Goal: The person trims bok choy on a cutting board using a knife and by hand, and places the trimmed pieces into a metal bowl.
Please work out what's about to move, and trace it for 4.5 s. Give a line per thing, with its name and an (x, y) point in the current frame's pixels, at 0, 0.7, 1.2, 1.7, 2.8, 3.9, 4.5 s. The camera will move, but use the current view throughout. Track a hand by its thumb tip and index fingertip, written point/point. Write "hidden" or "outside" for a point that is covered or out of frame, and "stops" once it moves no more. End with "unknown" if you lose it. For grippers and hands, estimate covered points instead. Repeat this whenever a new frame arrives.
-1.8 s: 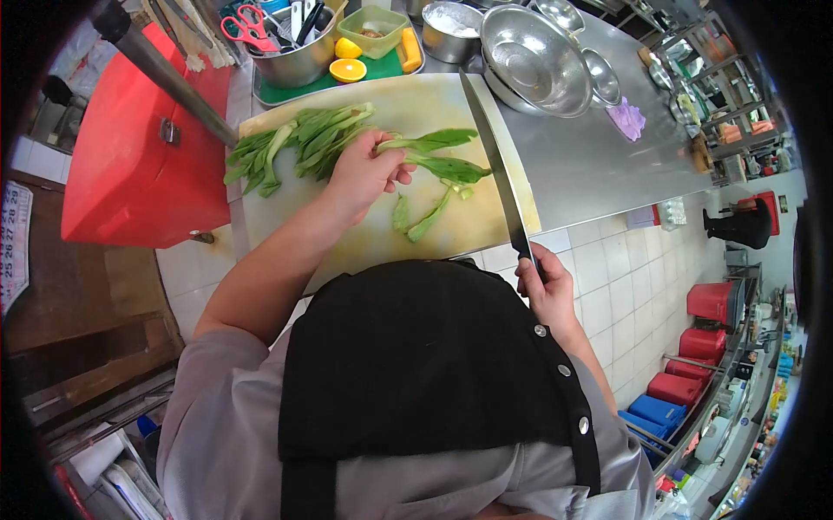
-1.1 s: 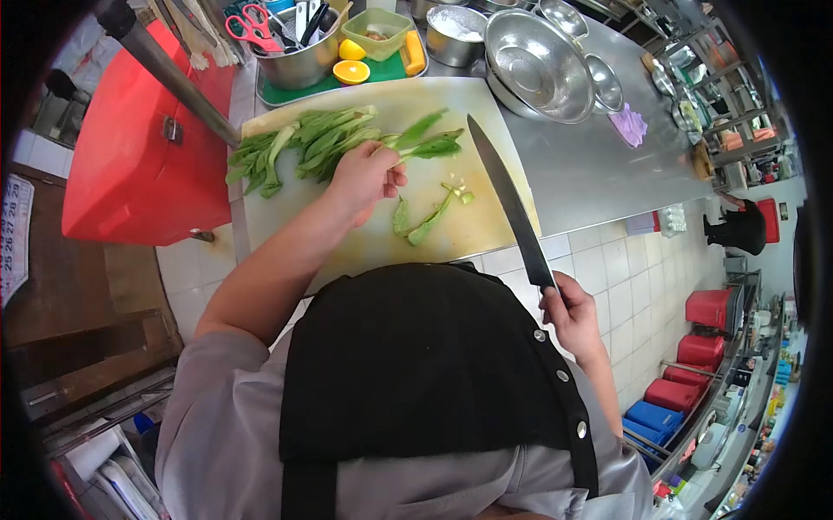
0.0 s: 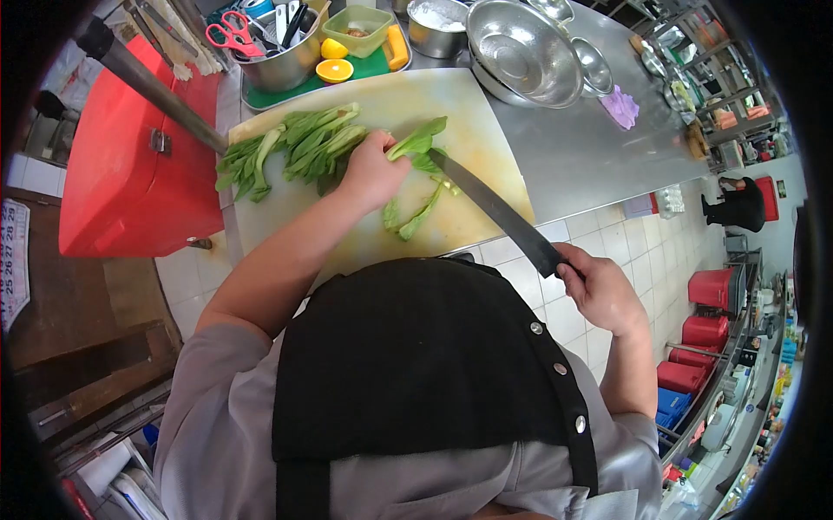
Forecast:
long kitchen knife with black handle: (504, 217) (496, 198) (533, 213) (503, 226) (479, 213) (465, 215) (484, 181)
baby bok choy head: (410, 146) (415, 147) (406, 148) (391, 166) (273, 104) (236, 162) (236, 162)
left hand: (404, 161)/(395, 152) (405, 160)/(396, 151) (404, 159)/(395, 162) (383, 176)/(379, 182) (264, 99)/(266, 112) (342, 144)/(325, 127) (346, 121)/(354, 118)
right hand: (564, 269)/(556, 250) (563, 246)/(555, 217) (596, 279)/(590, 252) (571, 285)/(565, 256) (542, 272)/(533, 244) (530, 284)/(521, 260) (530, 256)/(529, 231)

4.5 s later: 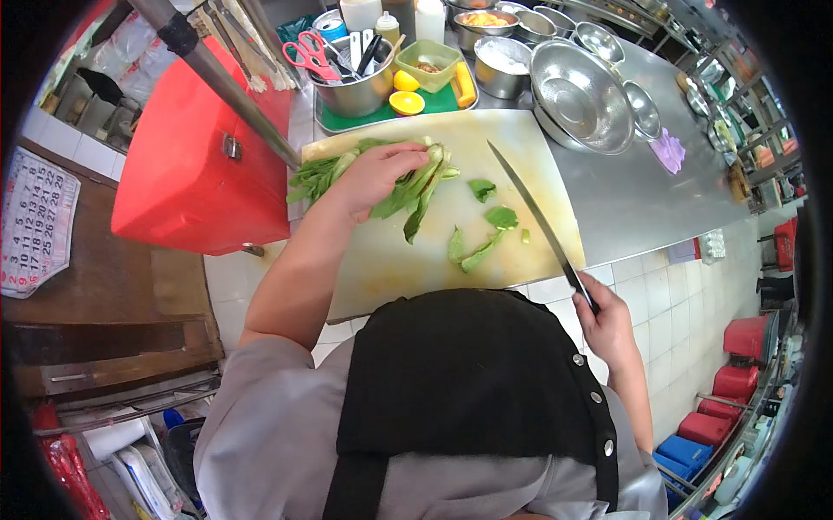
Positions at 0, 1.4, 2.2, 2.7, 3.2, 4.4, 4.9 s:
long kitchen knife with black handle: (543, 224) (528, 198) (505, 211) (434, 218) (451, 207) (453, 208) (462, 197)
baby bok choy head: (419, 186) (446, 235) (473, 247) hidden hidden (477, 260) (471, 249)
left hand: (424, 156)/(429, 154) (448, 204)/(472, 217) (488, 239)/(502, 246) (495, 255)/(506, 248) (497, 254)/(502, 243) (486, 248)/(499, 226) (470, 215)/(493, 214)
right hand: (579, 297)/(580, 273) (551, 229)/(547, 202) (543, 268)/(546, 240) (531, 284)/(531, 254) (535, 277)/(535, 247) stops

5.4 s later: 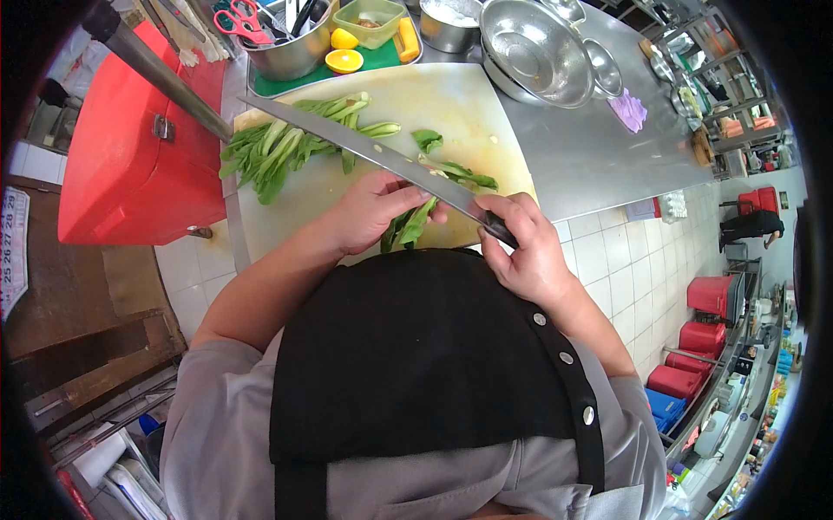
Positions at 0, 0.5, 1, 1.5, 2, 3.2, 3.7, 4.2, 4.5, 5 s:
long kitchen knife with black handle: (391, 159) (458, 147) (467, 143) (380, 167) (473, 172) (493, 150) (498, 155) (493, 161) (503, 145) (475, 135)
baby bok choy head: (413, 218) (410, 183) (424, 179) (450, 219) (427, 192) (234, 109) (229, 140) (241, 146) stops
baby bok choy head: (333, 112) (333, 112) (333, 112) (333, 112) (333, 112) (333, 112) (333, 112) (334, 113) (354, 70) (431, 184)
left hand: (428, 191)/(444, 186) (396, 155)/(404, 152) (401, 161)/(401, 154) (422, 183)/(433, 172) (403, 178)/(417, 156) (251, 107)/(246, 88) (294, 104)/(276, 92) (343, 108)/(339, 96) (359, 76)/(357, 56) (437, 163)/(435, 139)
right hand: (488, 231)/(486, 200) (508, 235)/(508, 212) (513, 242)/(515, 221) (496, 235)/(489, 206) (524, 252)/(524, 232) (526, 243)/(528, 225) (528, 247)/(531, 231) (525, 249)/(528, 232) (533, 223)/(537, 205) (470, 177)/(481, 168)

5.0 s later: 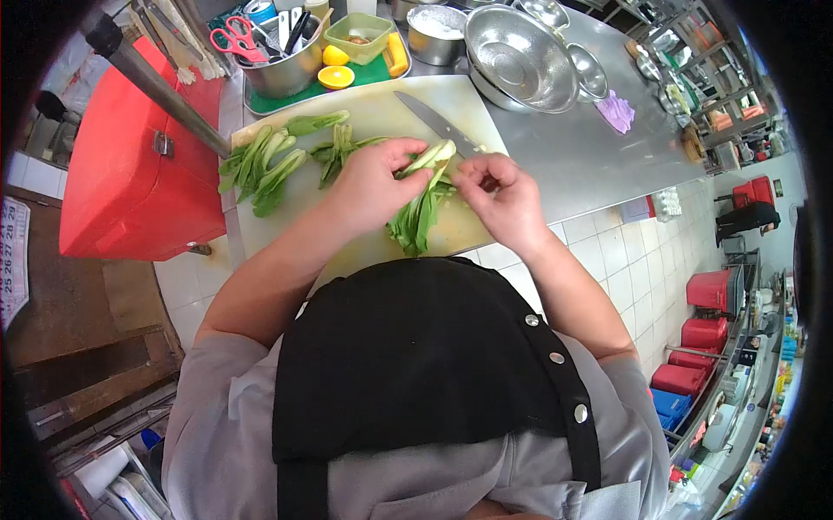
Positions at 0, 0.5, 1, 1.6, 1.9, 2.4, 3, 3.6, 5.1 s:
long kitchen knife with black handle: (466, 146) (466, 146) (466, 146) (468, 150) (469, 150) (462, 144) (449, 140) (449, 140) (364, 159)
baby bok choy head: (422, 192) (411, 192) (419, 193) (373, 190) (388, 191) (393, 192) (401, 189) (372, 204) (371, 231)
single bok choy leaf: hidden hidden hidden hidden hidden hidden (475, 227) (458, 174) (458, 174)
left hand: (427, 172)/(424, 150) (408, 179)/(405, 158) (419, 187)/(413, 164) (383, 149)/(401, 160) (387, 147)/(413, 154) (401, 149)/(413, 147) (423, 178)/(422, 162) (385, 162)/(400, 170) (422, 181)/(425, 197)
right hand: (458, 184)/(468, 175) (459, 166)/(465, 164) (437, 175)/(447, 178) (501, 205)/(504, 185) (516, 207)/(514, 181) (504, 194)/(503, 173) (441, 168)/(443, 167) (502, 188)/(507, 168) (467, 236)/(472, 207)

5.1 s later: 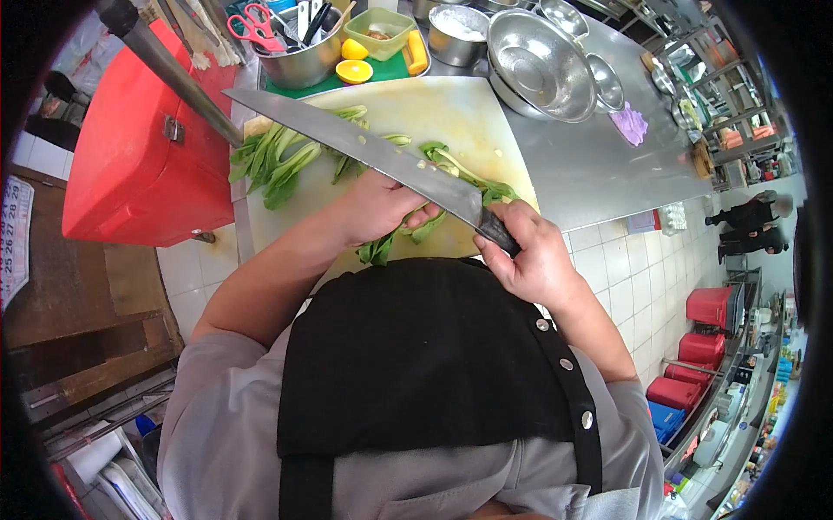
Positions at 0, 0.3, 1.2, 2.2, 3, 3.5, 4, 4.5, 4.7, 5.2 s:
long kitchen knife with black handle: (388, 159) (401, 155) (471, 177) (485, 173) (487, 162) (492, 167) (495, 170) (500, 176) stops
baby bok choy head: (388, 231) (383, 228) (416, 210) (375, 152) (279, 153) stops
small bok choy piece: (357, 139) (357, 139) (357, 139) (357, 139) (357, 139) (357, 139) (426, 172) (426, 188) (420, 192) (400, 202)
left hand: (442, 184)/(444, 201) (435, 182)/(438, 201) (415, 183)/(443, 171) (351, 111)/(359, 109) (332, 119)/(323, 116) (353, 121)/(350, 122) (409, 140)/(406, 136) (418, 165)/(407, 164) (416, 173)/(399, 171) (424, 177)/(433, 174)
right hand: (483, 242)/(490, 214) (488, 248)/(494, 224) (510, 268)/(512, 260) stops

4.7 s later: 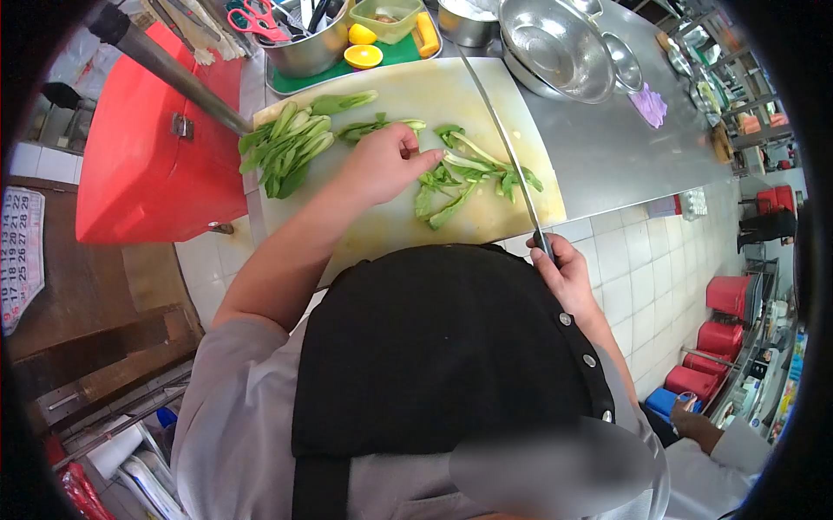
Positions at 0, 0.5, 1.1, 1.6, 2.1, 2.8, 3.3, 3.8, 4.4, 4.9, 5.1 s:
long kitchen knife with black handle: (514, 157) (516, 160) (515, 160) (504, 151) (507, 136) stops
small bok choy piece: (436, 177) (415, 188) (423, 176) (416, 155) (445, 177) (449, 200) (452, 198) (450, 188) (453, 195) (438, 163) (438, 163)
left hand: (432, 157)/(414, 155) (440, 161)/(449, 158) (432, 192)/(447, 152) (414, 170)/(415, 150) (435, 172)/(453, 160) (463, 178)/(469, 177) (460, 181)/(461, 185) (454, 171)/(462, 182) (454, 172)/(465, 187) (417, 151)/(420, 153) (394, 126)/(398, 131)
right hand: (533, 252)/(531, 249) (532, 253)/(531, 250) (533, 252)/(531, 249) (532, 241)/(536, 236) (526, 179)/(527, 170) (477, 176)/(476, 187) (476, 189)/(474, 186) (471, 180)/(468, 178) (477, 174)/(474, 163) (516, 162)/(511, 149) (530, 166)/(530, 154)

